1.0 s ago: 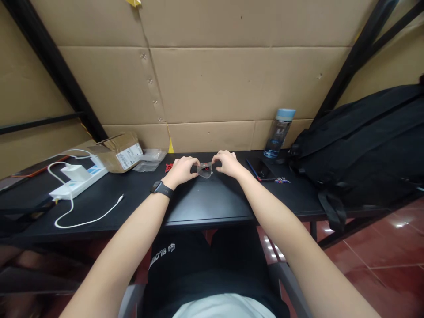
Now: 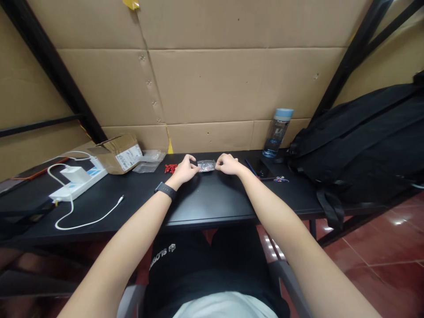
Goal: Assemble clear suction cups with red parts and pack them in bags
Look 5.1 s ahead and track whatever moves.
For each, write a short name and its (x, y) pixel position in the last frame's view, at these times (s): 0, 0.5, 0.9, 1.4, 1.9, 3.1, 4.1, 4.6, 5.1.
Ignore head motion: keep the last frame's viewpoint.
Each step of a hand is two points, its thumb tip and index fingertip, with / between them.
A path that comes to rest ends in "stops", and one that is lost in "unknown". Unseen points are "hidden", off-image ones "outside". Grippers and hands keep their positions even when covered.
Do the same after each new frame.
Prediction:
clear plastic bag with parts: (207, 165) (206, 168) (206, 168) (208, 168) (207, 170) (207, 167) (210, 166) (195, 156) (178, 155)
left hand: (200, 169)/(197, 161) (198, 168)/(204, 167) (203, 173)/(205, 169) (202, 170)/(204, 163) (200, 170)/(202, 162) (200, 173)/(204, 173) (216, 177)/(218, 168) (201, 160)/(200, 162) (184, 159)/(183, 158)
right hand: (217, 167)/(217, 169) (214, 165)/(208, 164) (213, 169)/(207, 168) (212, 163)/(209, 163) (212, 171)/(210, 168) (210, 167)/(210, 166) (225, 154)/(223, 151) (225, 155)/(223, 152) (224, 158)/(222, 155)

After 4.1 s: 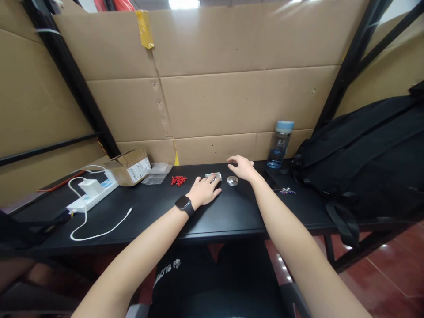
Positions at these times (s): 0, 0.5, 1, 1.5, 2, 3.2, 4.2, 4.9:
clear plastic bag with parts: (214, 178) (200, 167) (185, 166) (180, 167) stops
clear suction cup: (232, 180) (232, 180) (232, 180) (231, 179) (231, 179) (231, 178) (226, 186) (218, 176)
left hand: (221, 188)/(222, 179) (206, 172)/(205, 173) (189, 170)/(188, 169) (182, 176)/(183, 174) (185, 180)/(185, 180) (204, 177)/(204, 177) stops
right hand: (229, 166)/(227, 162) (229, 166)/(227, 164) (228, 169)/(226, 166) (233, 184)/(227, 175) (234, 185)/(228, 177) (235, 185)/(228, 176) (231, 192)/(219, 185) (221, 184)/(213, 175)

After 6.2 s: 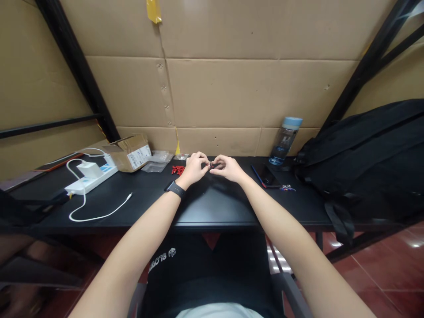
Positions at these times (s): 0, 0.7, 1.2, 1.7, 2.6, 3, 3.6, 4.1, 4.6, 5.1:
small clear plastic bag: hidden hidden hidden hidden (151, 150) (203, 159) (214, 167) stops
clear suction cup: (216, 165) (213, 171) (217, 175) (216, 177) (217, 179) (219, 177) (222, 181) stops
clear suction cup: hidden hidden hidden hidden hidden hidden (232, 174) (233, 174) (230, 168) (217, 161)
small red part: (211, 164) (215, 170) (218, 170) (217, 173) (219, 175) (221, 174) (223, 178) stops
small red part: hidden hidden hidden hidden hidden hidden hidden (184, 170) (195, 167) (208, 163)
left hand: (208, 166)/(209, 167) (210, 162)/(212, 163) (216, 175)/(217, 173) (197, 163)/(197, 160) (150, 151)/(151, 150) (193, 161)/(197, 162) (198, 168)/(207, 167) (181, 171)/(182, 170) (188, 166)/(188, 168) (209, 164)/(210, 164)
right hand: (211, 173)/(214, 165) (217, 170)/(217, 172) (219, 170)/(219, 172) (220, 173)/(220, 174) (221, 173)/(220, 176) (223, 172)/(222, 174) (233, 178)/(228, 172) (234, 179)/(229, 172) (231, 172)/(227, 168) (214, 170)/(215, 155)

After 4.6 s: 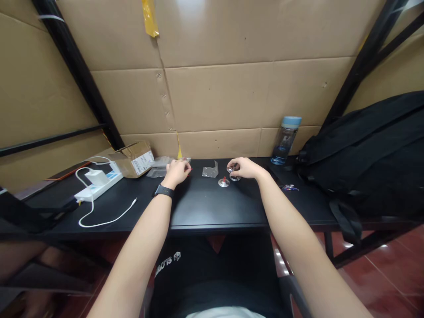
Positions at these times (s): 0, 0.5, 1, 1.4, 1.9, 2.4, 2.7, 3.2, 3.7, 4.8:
clear suction cup: (224, 183) (224, 183) (224, 183) (224, 183) (224, 183) (224, 183) (224, 183) (223, 183) (224, 182) (213, 163)
clear suction cup: (231, 170) (218, 164) (215, 165) (215, 165) (211, 166) (215, 172) (217, 180) (214, 186) (210, 185) (211, 163)
small red part: (225, 179) (225, 179) (225, 179) (225, 179) (225, 179) hidden hidden hidden (224, 178) (215, 163)
small red part: (196, 170) (209, 166) (211, 165) (211, 165) (210, 166) (216, 171) (217, 176) (214, 181) (209, 181) (208, 163)
left hand: (190, 170)/(190, 171) (209, 167)/(211, 167) (211, 167)/(211, 168) (210, 167)/(211, 168) (208, 167)/(209, 167) (209, 164)/(211, 165) (215, 177)/(216, 176) (213, 183)/(213, 182) (208, 182)/(207, 184) (207, 163)/(208, 164)
right hand: (232, 174)/(228, 170) (215, 173)/(216, 158) (213, 174)/(214, 160) (212, 174)/(214, 162) (213, 170)/(214, 167) (217, 172)/(217, 175) (218, 173)/(218, 176) (221, 181)/(219, 179) (227, 180)/(227, 182) (215, 163)/(215, 164)

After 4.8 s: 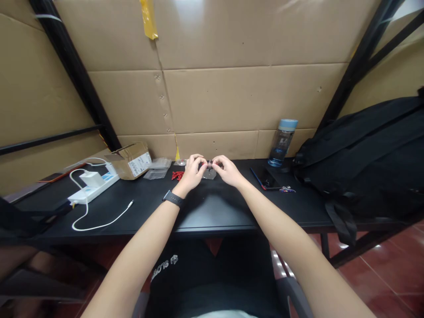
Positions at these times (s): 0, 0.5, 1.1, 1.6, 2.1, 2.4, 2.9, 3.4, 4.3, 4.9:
clear suction cup: (211, 164) (212, 167) (211, 167) (224, 164) (224, 181) (222, 184) (218, 182) (215, 181) hidden hidden
clear suction cup: (209, 164) (209, 167) (209, 167) (223, 164) (223, 182) (221, 184) (217, 183) (214, 181) hidden hidden
small red part: (213, 164) (213, 167) (216, 168) (229, 164) (226, 177) (224, 180) (220, 178) hidden hidden hidden
left hand: (205, 165)/(206, 166) (207, 168)/(206, 168) (208, 168)/(208, 168) (218, 182)/(219, 171) (214, 195)/(219, 187) (212, 197)/(220, 190) (210, 196)/(219, 190) (207, 193)/(218, 191) (202, 185)/(210, 189) (206, 179)/(205, 178)
right hand: (213, 165)/(213, 166) (212, 166)/(214, 167) (210, 172)/(208, 163) (225, 169)/(222, 159) (225, 186)/(224, 181) (225, 190)/(224, 186) (221, 187)/(219, 182) (218, 183)/(218, 178) (213, 178)/(213, 174) (216, 179)/(216, 177)

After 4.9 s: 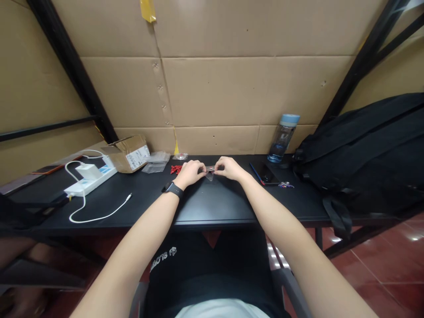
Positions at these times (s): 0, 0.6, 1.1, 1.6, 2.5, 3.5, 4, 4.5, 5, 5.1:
small clear plastic bag: (210, 171) (210, 170) (212, 170) (213, 172) (211, 172) (200, 157) (198, 156) stops
clear suction cup: (232, 173) (232, 173) (232, 173) (232, 173) (232, 173) (232, 173) (232, 173) (231, 172) (228, 166) (223, 164)
right hand: (215, 174)/(216, 172) (219, 171)/(220, 172) (223, 170)/(210, 164) (218, 178)/(214, 175) (219, 170)/(214, 163) (227, 166)/(225, 160) (229, 167)/(227, 162) (232, 178)/(228, 169) (230, 173)/(225, 164) (225, 171)/(221, 160)

